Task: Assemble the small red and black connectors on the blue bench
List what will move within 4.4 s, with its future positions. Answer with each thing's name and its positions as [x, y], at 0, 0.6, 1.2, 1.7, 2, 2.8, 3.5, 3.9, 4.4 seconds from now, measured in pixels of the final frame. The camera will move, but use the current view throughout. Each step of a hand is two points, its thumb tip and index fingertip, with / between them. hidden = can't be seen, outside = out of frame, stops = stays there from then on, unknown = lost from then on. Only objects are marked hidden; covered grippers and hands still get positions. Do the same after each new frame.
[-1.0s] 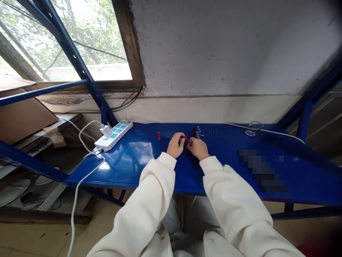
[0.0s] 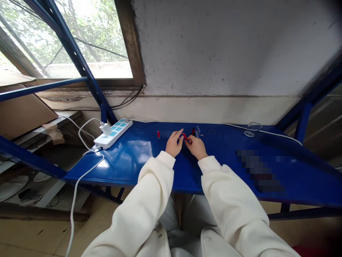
red connector sleeve: [185, 136] [185, 140] [166, 129] [161, 134] stops
left hand: [183, 137]/[184, 130] [182, 138]/[184, 137] [166, 126]/[165, 126] [161, 131]/[160, 132] [162, 131]/[161, 132] [167, 128]/[166, 127] [191, 139]/[193, 128] [193, 140]/[197, 131] [190, 136]/[192, 135]
right hand: [186, 141]/[187, 142] [186, 143]/[186, 143] [182, 143]/[182, 143] [182, 143]/[182, 145] [182, 143]/[182, 146] [187, 138]/[187, 142] [199, 141]/[201, 140] stops

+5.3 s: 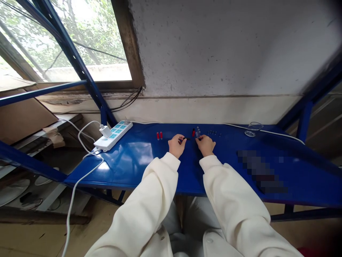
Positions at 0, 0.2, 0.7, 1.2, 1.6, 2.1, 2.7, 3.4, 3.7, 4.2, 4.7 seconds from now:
black connector sleeve: [184, 138] [184, 139] [182, 136] [186, 135] [189, 136] [187, 139] [187, 139] [167, 133] [165, 134] stops
left hand: [185, 139]/[184, 138] [185, 139]/[184, 138] [183, 137]/[182, 136] [185, 137]/[186, 131] [187, 140]/[189, 133] [186, 139]/[187, 137] [186, 138]/[187, 138] [167, 131]/[167, 131] [165, 132]/[164, 132] stops
right hand: [197, 138]/[199, 139] [198, 139]/[199, 140] [190, 143]/[191, 144] [190, 144]/[191, 145] [191, 141]/[192, 142] [189, 141]/[190, 142] [188, 142]/[189, 143] [188, 140]/[187, 139] stops

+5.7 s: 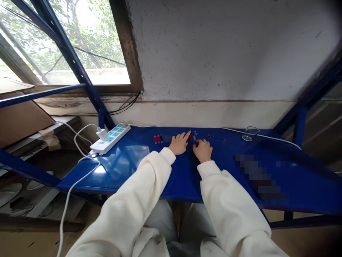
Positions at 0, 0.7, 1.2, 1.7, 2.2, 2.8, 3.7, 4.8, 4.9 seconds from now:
red connector sleeve: [191, 137] [189, 136] [188, 138] [186, 140] [181, 140] [183, 140] [187, 142] [181, 139] [181, 138]
left hand: [187, 143]/[191, 132] [188, 139]/[189, 139] [188, 143]/[188, 143] [184, 141]/[187, 140] [180, 141]/[181, 140] [179, 141]/[181, 140] [183, 143]/[186, 141] [179, 140]/[180, 138] [178, 139]/[179, 138]
right hand: [196, 144]/[196, 142] [197, 144]/[196, 143] [195, 141]/[197, 140] [194, 140]/[196, 140] [193, 141]/[194, 142] [189, 144]/[189, 145] [188, 143]/[187, 142] [189, 144]/[188, 145] [189, 144]/[188, 145]

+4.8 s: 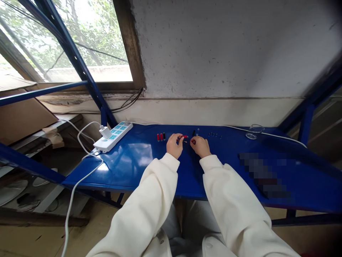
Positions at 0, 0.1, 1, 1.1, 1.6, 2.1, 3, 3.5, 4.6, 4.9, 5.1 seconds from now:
red connector sleeve: [185, 136] [184, 136] [169, 135] stops
black connector sleeve: [194, 133] [194, 133] [194, 133] [194, 133] [194, 133] [194, 133] [192, 134] [190, 135] [183, 139] stops
clear connector insert with metal pin: [198, 131] [198, 131] [198, 131] [198, 131] [198, 131] [198, 131] [198, 131] [198, 131] [195, 128] [190, 136] [190, 135]
left hand: [183, 138]/[183, 136] [182, 137]/[182, 136] [169, 133]/[168, 133] [169, 133]/[168, 133] [168, 133]/[167, 133] [168, 134]/[167, 132] [193, 137]/[196, 128] [190, 135]/[191, 134] [180, 138]/[179, 138] stops
right hand: [193, 142]/[191, 143] [193, 142]/[191, 143] [191, 141]/[191, 143] [191, 141]/[190, 143] [191, 141]/[190, 144] [194, 141]/[193, 142] [201, 139]/[200, 139] [196, 140]/[195, 137] [199, 132]/[197, 130] [195, 133]/[194, 135] [196, 132]/[195, 135]

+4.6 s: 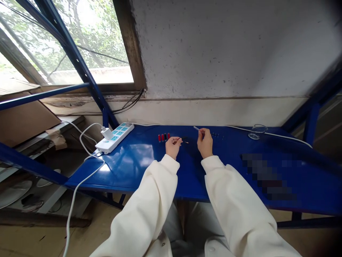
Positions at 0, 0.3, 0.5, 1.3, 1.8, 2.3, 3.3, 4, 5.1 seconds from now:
black connector sleeve: [184, 139] [184, 139] [184, 139] [186, 139] [185, 139] [186, 139] [189, 139] [180, 132] [173, 135]
clear connector insert with metal pin: [197, 128] [191, 136] [191, 136] [192, 137] [192, 137] [193, 137] [191, 138] [180, 135] [173, 138]
left hand: [181, 139]/[180, 139] [182, 139]/[180, 139] [181, 139]/[180, 139] [183, 139]/[182, 141] [182, 139]/[180, 140] [184, 139]/[182, 141] [188, 138]/[186, 139] [181, 130]/[180, 129] [173, 134]/[173, 133]
right hand: [200, 132]/[199, 131] [196, 133]/[195, 135] [197, 133]/[197, 135] [197, 133]/[198, 135] [197, 133]/[197, 135] [197, 132]/[199, 136] [193, 134]/[194, 137] [194, 133]/[194, 134] [192, 135]/[192, 137]

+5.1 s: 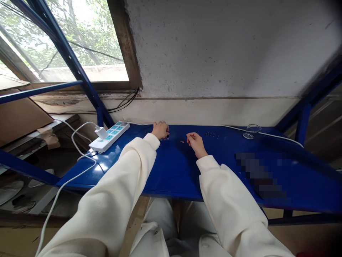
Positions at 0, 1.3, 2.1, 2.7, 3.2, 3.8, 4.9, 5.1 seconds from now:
black connector sleeve: [168, 134] [166, 135] [166, 135] [166, 135] [170, 136] [169, 131] [180, 140] [180, 140]
left hand: [168, 133]/[168, 132] [163, 136]/[166, 141] [163, 137]/[165, 142] [161, 131]/[165, 137] [161, 134]/[165, 139] [164, 134]/[167, 139] [178, 139]/[178, 138] [178, 139]/[178, 138]
right hand: [187, 135]/[188, 136] [186, 137]/[186, 139] [188, 137]/[187, 139] [180, 141]/[179, 142] [169, 139]/[171, 137] [174, 133]/[174, 134] [187, 138]/[186, 140] [187, 137]/[187, 144]

